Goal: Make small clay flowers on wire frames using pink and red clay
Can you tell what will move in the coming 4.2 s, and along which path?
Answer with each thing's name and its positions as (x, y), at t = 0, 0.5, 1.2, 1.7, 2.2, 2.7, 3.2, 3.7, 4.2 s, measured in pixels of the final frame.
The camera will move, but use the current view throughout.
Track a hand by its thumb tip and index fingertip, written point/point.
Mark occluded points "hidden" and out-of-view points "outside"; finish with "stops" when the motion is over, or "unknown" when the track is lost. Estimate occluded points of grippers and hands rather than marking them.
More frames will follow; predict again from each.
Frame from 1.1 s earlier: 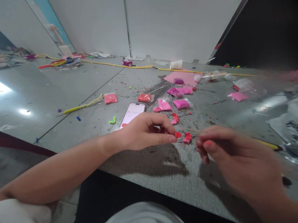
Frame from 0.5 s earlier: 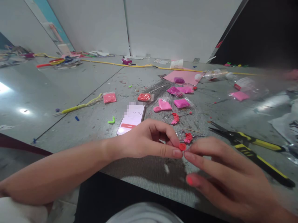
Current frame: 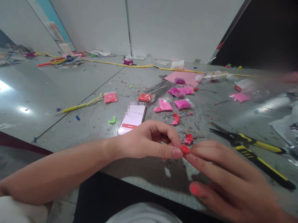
red clay flower on wire frame: (185, 150) (183, 150) (187, 166) (186, 165) (185, 173) (185, 173) (183, 168) (180, 161) (166, 135)
small red clay petal: (194, 190) (198, 182) (191, 170) hidden hidden hidden hidden hidden hidden
left hand: (186, 160)/(179, 155) (186, 165)/(182, 155) (183, 190)/(186, 170) (187, 191)/(187, 171) (181, 197)/(189, 179) (183, 191)/(193, 180) (181, 186)/(181, 172) (182, 170)/(177, 163) (163, 150)/(167, 150)
right hand: (194, 176)/(185, 160) (197, 170)/(187, 159) (196, 165)/(193, 172) (197, 163)/(194, 170) (192, 169)/(189, 171) (192, 171)/(194, 178) (189, 163)/(195, 170) (188, 160)/(192, 165) (200, 139)/(191, 134)

